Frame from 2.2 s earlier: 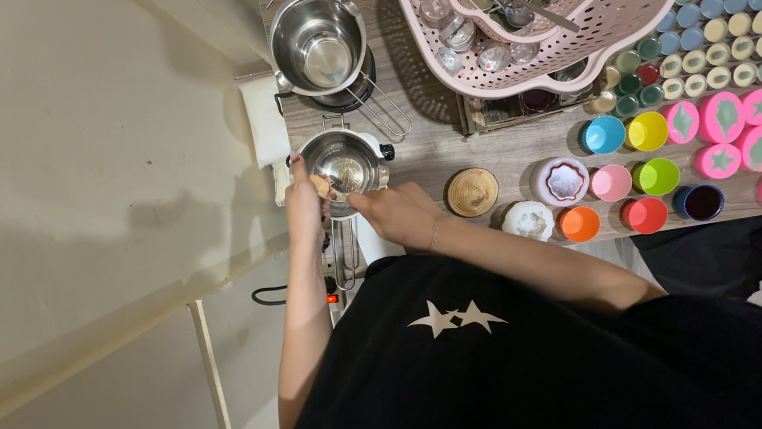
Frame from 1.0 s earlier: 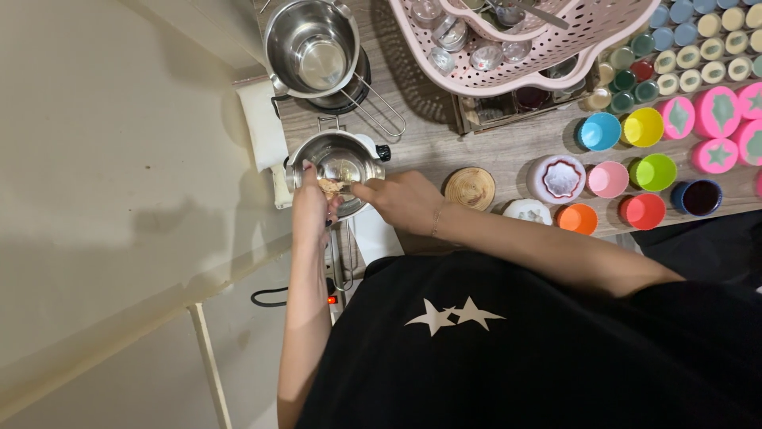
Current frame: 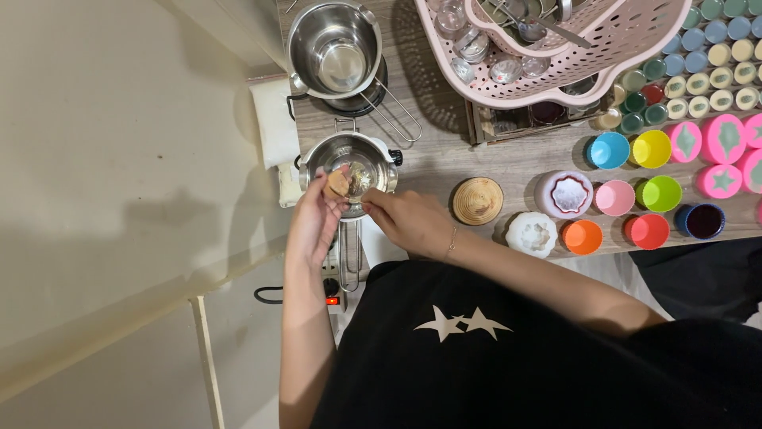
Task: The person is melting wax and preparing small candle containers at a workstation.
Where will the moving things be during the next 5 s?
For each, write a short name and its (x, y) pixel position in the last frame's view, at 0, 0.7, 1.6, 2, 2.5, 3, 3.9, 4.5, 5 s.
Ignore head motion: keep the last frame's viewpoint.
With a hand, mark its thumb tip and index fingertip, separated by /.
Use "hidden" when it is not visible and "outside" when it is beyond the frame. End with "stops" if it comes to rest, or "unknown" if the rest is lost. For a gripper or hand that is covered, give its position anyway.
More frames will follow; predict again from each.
left hand: (320, 175)/(340, 169) (327, 183)/(337, 170) (323, 181)/(328, 165) (312, 181)/(332, 172) (292, 177)/(331, 184) (299, 180)/(337, 181) (328, 177)/(338, 178) (327, 181)/(342, 187) (318, 177)/(333, 185)
right hand: (366, 208)/(366, 204) (369, 205)/(365, 196) (366, 192)/(365, 189) (356, 213)/(366, 205) stops

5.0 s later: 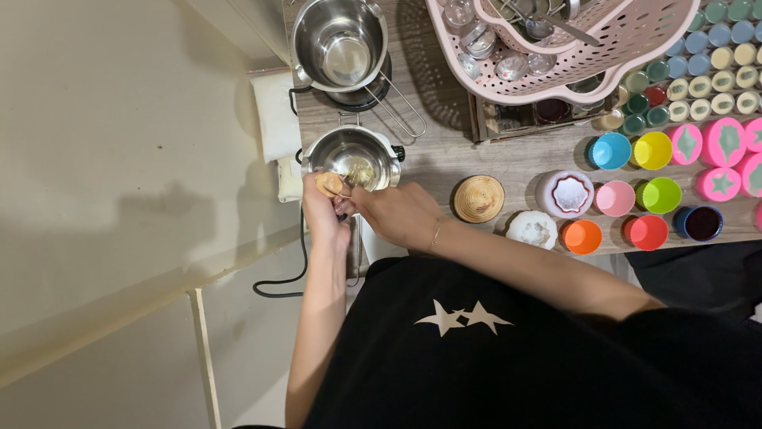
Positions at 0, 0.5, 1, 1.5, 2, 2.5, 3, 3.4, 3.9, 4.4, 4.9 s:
small metal spoon: (348, 198) (346, 196) (344, 196) (345, 189) (349, 195) (351, 186) (358, 179) (359, 180) (357, 183) stops
left hand: (316, 171)/(331, 179) (312, 172)/(331, 180) (310, 173)/(327, 184) (309, 171)/(328, 180) (317, 171)/(336, 180) (314, 164)/(335, 173) (323, 175)/(346, 181) (320, 172)/(341, 176) (316, 172)/(337, 170) stops

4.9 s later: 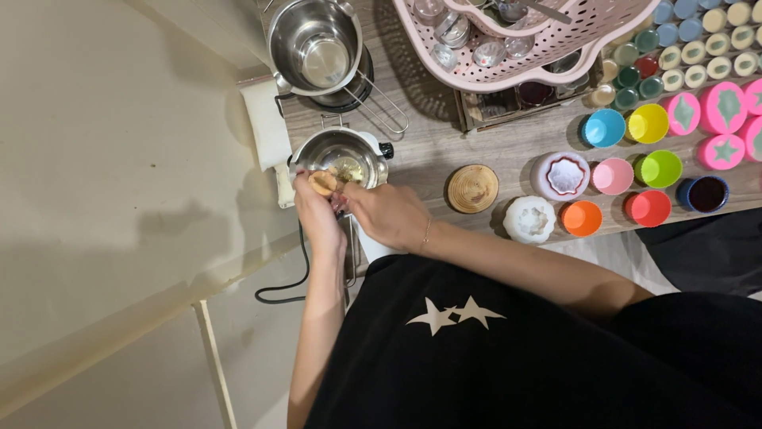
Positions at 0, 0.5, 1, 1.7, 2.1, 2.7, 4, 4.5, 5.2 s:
small metal spoon: (341, 188) (344, 180) (346, 180) (345, 188) (350, 183) (347, 179) (343, 205) (340, 193) (343, 193)

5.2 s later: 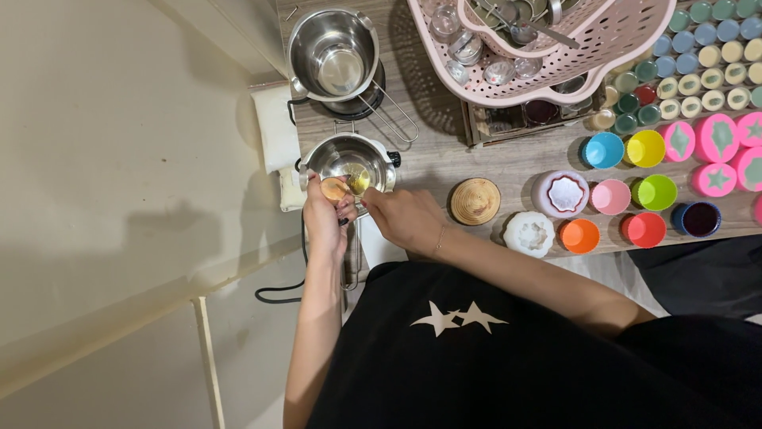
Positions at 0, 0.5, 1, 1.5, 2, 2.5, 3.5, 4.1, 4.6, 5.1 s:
small metal spoon: (356, 195) (359, 196) (359, 202) (351, 201) (353, 197) (357, 196) (352, 198) (360, 193) (352, 201) (345, 206)
left hand: (311, 175)/(344, 182) (315, 173)/(348, 185) (313, 172)/(346, 183) (305, 176)/(341, 176) (306, 174)/(340, 170) (313, 170)/(348, 173) (311, 174)/(342, 173) (308, 180)/(326, 167) (286, 182)/(325, 169) (280, 180)/(316, 156)
right hand: (368, 205)/(369, 202) (371, 204)/(372, 204) (368, 208)/(368, 208) (359, 209)/(365, 225) (360, 203)/(365, 223) (361, 201)/(368, 221) (358, 200)/(365, 222) (366, 201)/(366, 201) (362, 211)/(365, 209) (358, 211)/(362, 210)

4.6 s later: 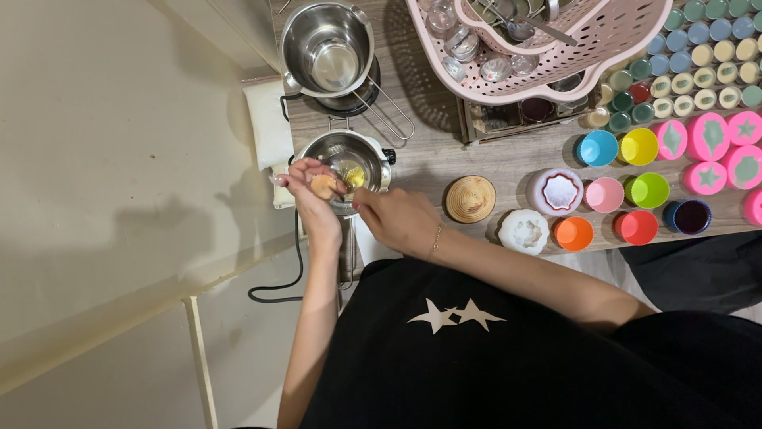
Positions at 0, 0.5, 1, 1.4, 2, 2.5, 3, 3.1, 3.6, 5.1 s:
small metal spoon: (346, 198) (339, 203) (339, 198) (339, 205) (343, 205) (345, 215) (347, 206) (349, 202) (345, 199) (356, 192)
left hand: (279, 179)/(319, 166) (272, 176)/(309, 152) (279, 174)/(310, 154) (277, 174)/(311, 159) (277, 176)/(309, 165) (277, 176)/(310, 167) (279, 172)/(314, 167) (281, 172)/(315, 167) (286, 172)/(323, 167) (276, 177)/(323, 165)

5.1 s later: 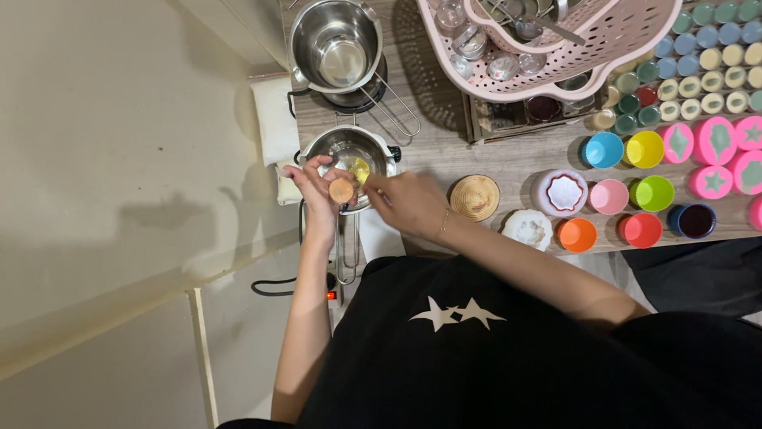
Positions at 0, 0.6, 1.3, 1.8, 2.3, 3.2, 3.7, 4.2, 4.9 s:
small peach wax candle: (342, 191) (344, 185) (336, 177) (336, 178) (326, 179) (333, 178) (337, 178) (335, 168) (347, 169)
small metal spoon: (362, 189) (360, 193) (350, 193) (354, 183) (390, 164) (394, 168) (391, 174) (370, 178) (367, 181)
left hand: (283, 172)/(330, 162) (278, 167)/(332, 159) (282, 160)/(325, 152) (289, 167)/(320, 154) (341, 178)/(331, 155) (335, 164)/(338, 161) (324, 164)/(342, 160) (316, 160)/(347, 157) (330, 156)/(358, 159)
right hand: (364, 198)/(366, 196) (365, 196)/(363, 195) (362, 201)/(363, 201) (362, 192)/(362, 192) (400, 176)/(400, 188) (418, 184)/(406, 181) (405, 191)/(393, 183) (387, 192)/(381, 184) (380, 200)/(382, 189)

